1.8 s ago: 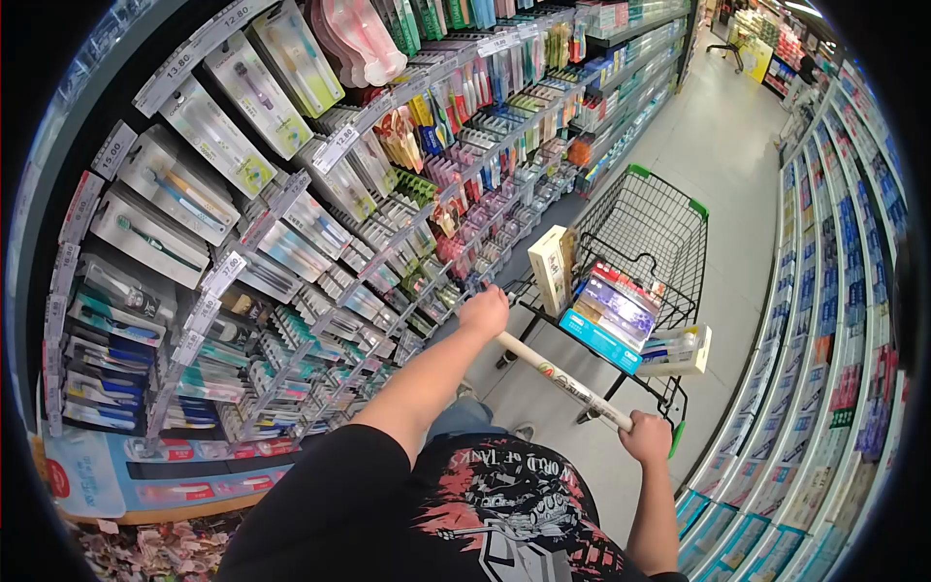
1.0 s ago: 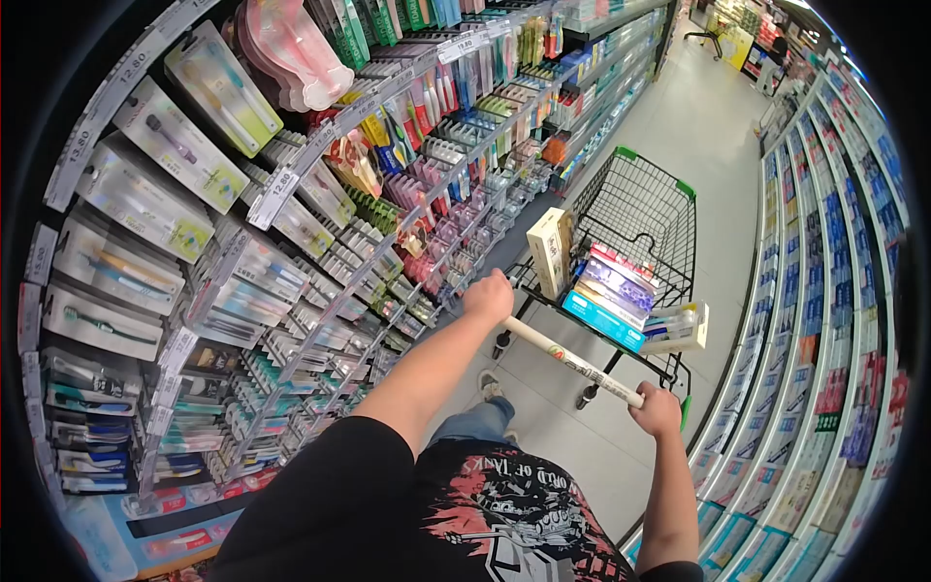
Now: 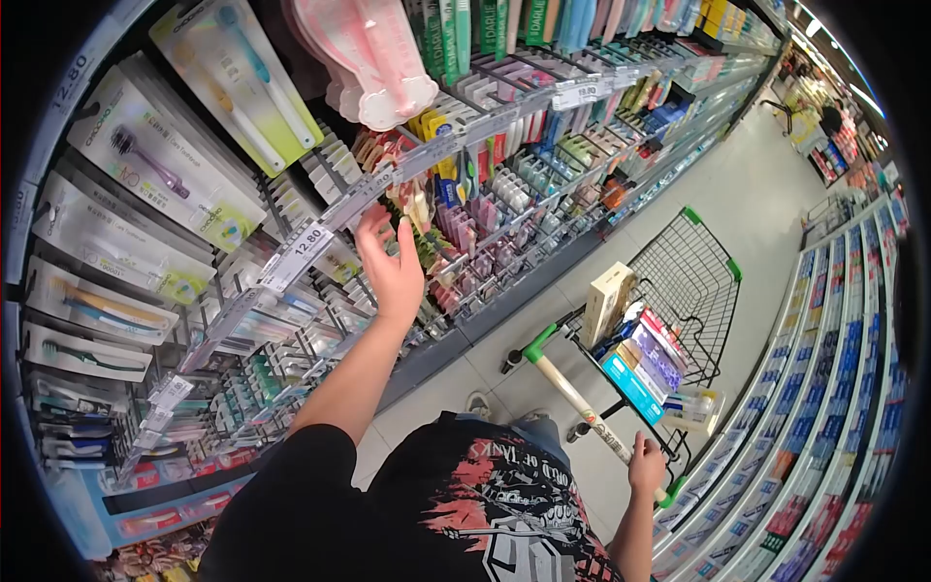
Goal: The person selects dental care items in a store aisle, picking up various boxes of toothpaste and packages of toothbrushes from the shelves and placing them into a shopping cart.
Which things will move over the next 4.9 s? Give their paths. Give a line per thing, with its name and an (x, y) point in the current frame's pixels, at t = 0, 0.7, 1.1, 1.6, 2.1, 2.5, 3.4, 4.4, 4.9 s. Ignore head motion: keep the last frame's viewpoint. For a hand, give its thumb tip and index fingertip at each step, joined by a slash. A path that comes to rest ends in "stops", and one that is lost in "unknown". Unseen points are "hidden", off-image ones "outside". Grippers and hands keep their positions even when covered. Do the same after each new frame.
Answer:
shopping cart with green corners: (658, 323) (661, 319) (660, 329) (665, 345) (665, 345) (654, 348) (653, 358) (658, 353) (659, 350)
red cartoon toothbrush pack: (407, 196) (428, 207) (484, 280) (591, 397) (626, 419) (654, 401) (695, 432) (676, 417) (682, 415)
left hand: (405, 224)/(381, 209) (407, 210)/(408, 203) (462, 275)/(467, 275) (589, 375)/(585, 371) (588, 340)/(581, 321) (548, 332)/(526, 323) stops
right hand: (641, 434)/(638, 452) (641, 433)/(637, 452) (638, 431)/(634, 449) (636, 435)/(634, 436) (672, 445)/(663, 444) (679, 446)/(673, 440) (715, 456)/(715, 453) (699, 413)/(701, 412) (713, 413)/(713, 412)

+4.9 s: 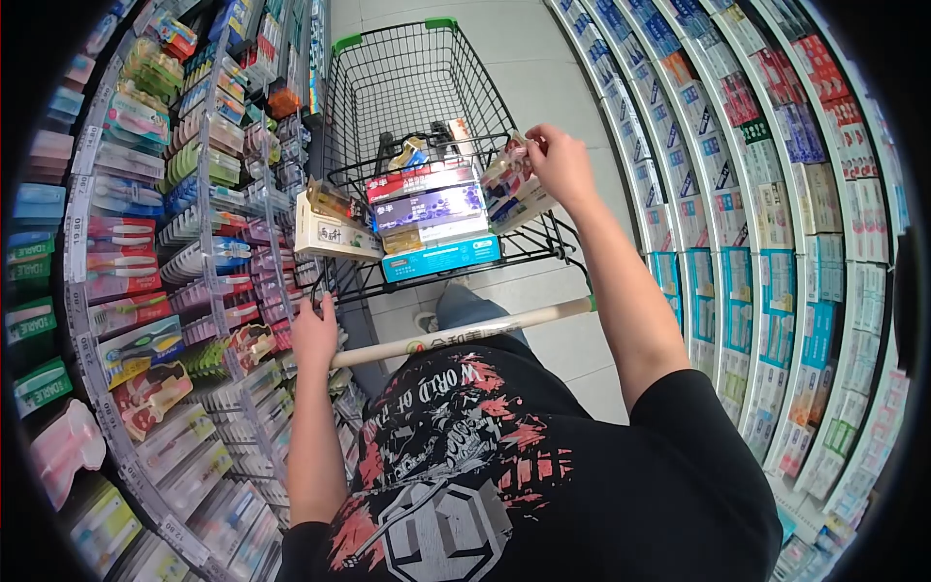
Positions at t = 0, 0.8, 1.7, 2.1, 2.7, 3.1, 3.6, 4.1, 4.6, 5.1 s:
shopping cart with green corners: (422, 160) (422, 162) (424, 160) (423, 159) (423, 157) (424, 156) (424, 157) (416, 159) (407, 151) (415, 112)
red cartoon toothbrush pack: (508, 178) (504, 210) (526, 190) (515, 198) (513, 175) (509, 178) (512, 174) (484, 13) stops
left hand: (327, 294)/(313, 304) (327, 295)/(315, 306) (327, 296)/(316, 308) (326, 295)/(316, 307) (327, 294)/(316, 301) (328, 295)/(307, 296) (326, 295)/(317, 308) (330, 294)/(317, 309) (396, 333)/(376, 359) (404, 266)/(384, 294)
right hand: (530, 142)/(531, 138) (526, 235)/(536, 231) (562, 170)/(563, 155) (530, 176)/(532, 169) (533, 141)/(534, 138) (528, 144)/(533, 145) (536, 148)/(546, 143) (530, 324)/(532, 314) (535, 319)/(541, 310) (543, 250)/(552, 243)

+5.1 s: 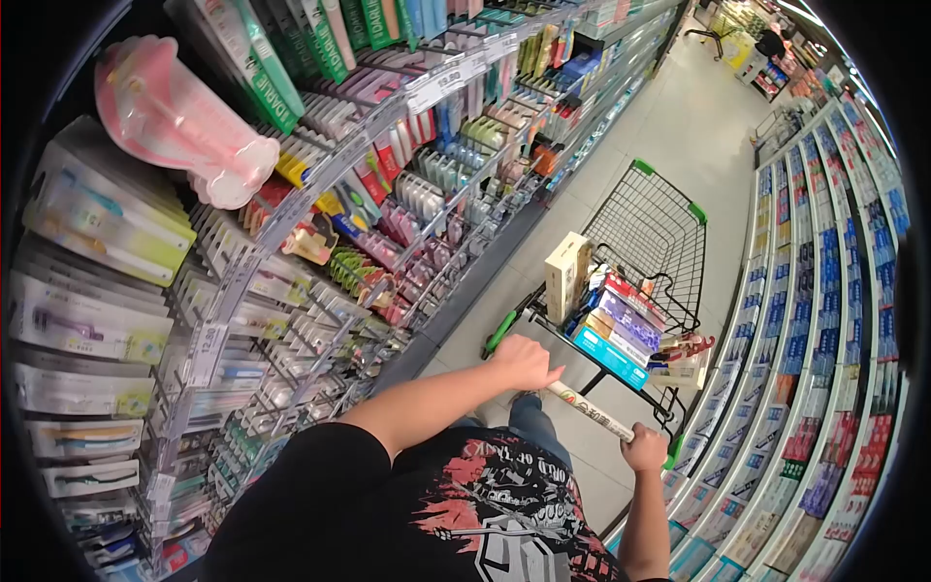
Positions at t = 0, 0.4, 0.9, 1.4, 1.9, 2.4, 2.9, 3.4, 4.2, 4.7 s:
shopping cart with green corners: (636, 279) (660, 254) (683, 221) (694, 194) (685, 167) (680, 152) (685, 149) (689, 158) (709, 155) (702, 159)
green cartoon toothbrush pack: hidden (535, 55) (535, 55) (535, 55) (535, 55) (535, 55) (533, 59) (552, 77) (685, 180) (674, 182)
left hand: (561, 372)/(525, 372) (599, 338)/(566, 342) (630, 285)/(601, 290) (651, 243)/(626, 249) (668, 199)/(660, 201) (555, 60)/(535, 46) (539, 63)/(528, 65) (551, 79)/(544, 80) (685, 175)/(683, 175) (662, 192)/(652, 199)
right hand: (626, 438)/(635, 439) (651, 409)/(656, 408) (678, 357)/(682, 355) (699, 308)/(705, 309) (687, 267)/(695, 272) (693, 247)/(700, 251) (694, 244)/(699, 245) (692, 245)/(694, 245) (710, 199)/(704, 195) (704, 185)/(707, 180)

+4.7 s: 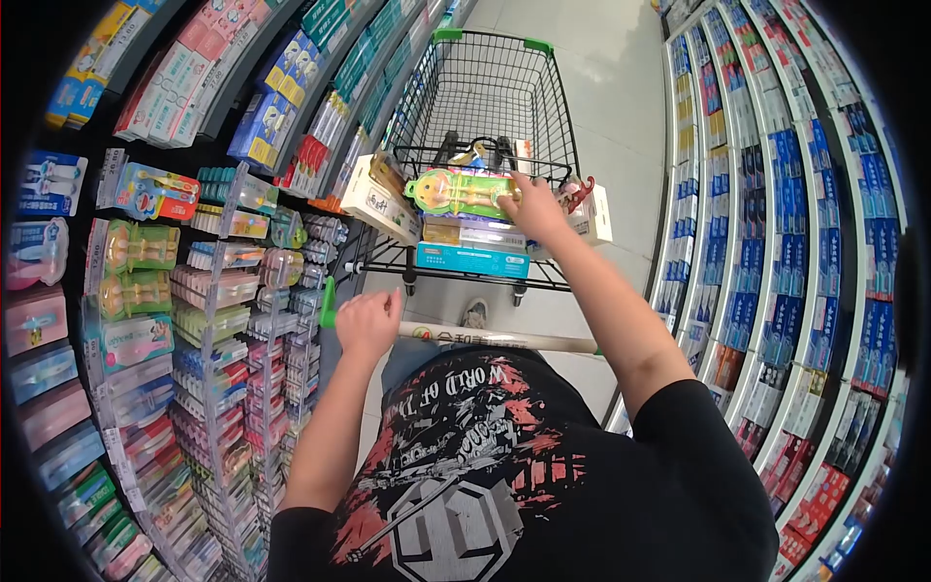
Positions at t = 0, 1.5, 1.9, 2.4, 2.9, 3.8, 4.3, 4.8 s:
shopping cart with green corners: (480, 163) (484, 131) (494, 108) (509, 94) (514, 70) (510, 59) stops
green cartoon toothbrush pack: (463, 194) (527, 86) stops
left hand: (396, 293)/(385, 309) (420, 261)/(399, 282) (433, 235)/(410, 254) (451, 191)/(428, 212) (311, 115)/(270, 108) (123, 124)/(110, 146) (113, 138)/(113, 133) (112, 136)/(111, 135)
right hand: (505, 200)/(516, 176) (520, 313)/(536, 302) (539, 281)/(551, 275) (556, 244)/(569, 240) (563, 213)/(576, 205) (516, 180)/(534, 177) stops

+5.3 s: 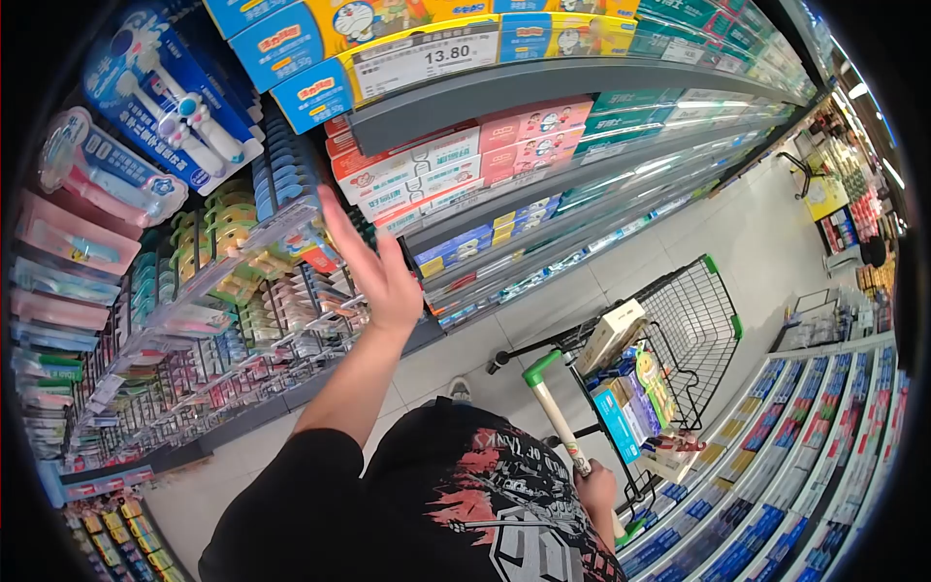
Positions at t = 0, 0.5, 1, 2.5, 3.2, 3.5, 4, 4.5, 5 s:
shopping cart with green corners: (662, 361) (662, 360) (664, 364) (675, 389) (676, 384) (686, 382) (713, 362) (748, 333) (768, 312)
red and white toothpaste box: (407, 153) (414, 151) (409, 148) (639, 427) (690, 315) stops
left hand: (371, 231)/(324, 195) (429, 203)/(429, 156) (413, 191)/(399, 149) (634, 427)/(657, 413) (576, 420)/(544, 408) (589, 415)/(556, 401) (635, 381)/(608, 370) (681, 352)/(658, 342) (713, 320)/(694, 313)
right hand: (576, 471)/(586, 474) (577, 471)/(587, 473) (576, 470)/(587, 473) (579, 476)/(585, 476) (599, 511)/(605, 512) (610, 509)/(611, 510) (648, 482)/(650, 483) (693, 446)/(693, 449) (726, 412)/(725, 414)

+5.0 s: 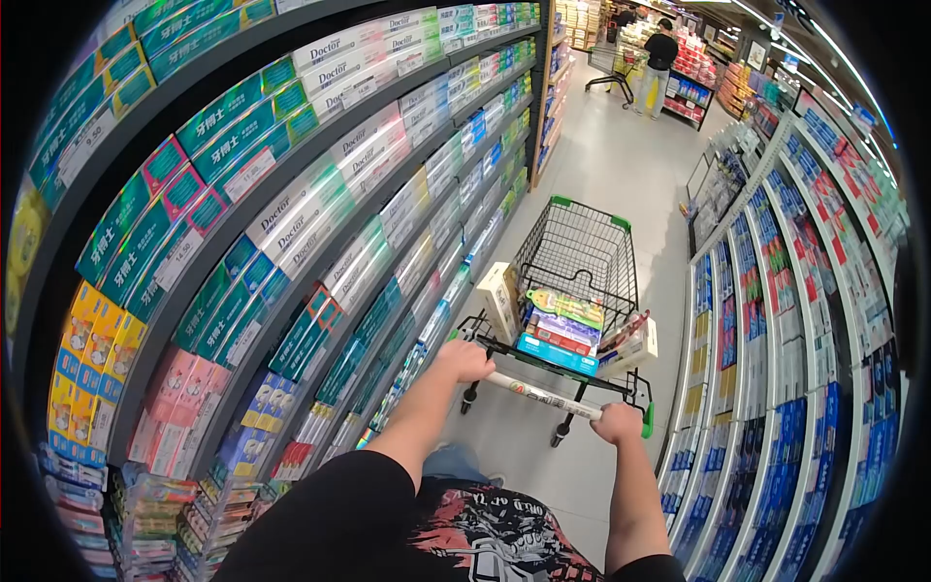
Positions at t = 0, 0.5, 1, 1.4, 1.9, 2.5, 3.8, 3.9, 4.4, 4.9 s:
shopping cart with green corners: (570, 291) (580, 242) (585, 205) (591, 188) (593, 167) (594, 157) stops
left hand: (489, 364)/(471, 369) (511, 306)/(497, 314) (529, 258)/(517, 267) (536, 232)/(523, 241) (550, 204)/(536, 214) (562, 171)/(558, 168) (441, 90)/(433, 78) (441, 90)/(432, 79) (460, 90)/(440, 77) (470, 82)/(466, 62)
right hand: (597, 423)/(603, 421) (612, 366)/(618, 366) (620, 313)/(628, 314) (622, 284)/(629, 288) (629, 253)/(633, 255) (635, 227)/(640, 229) stops

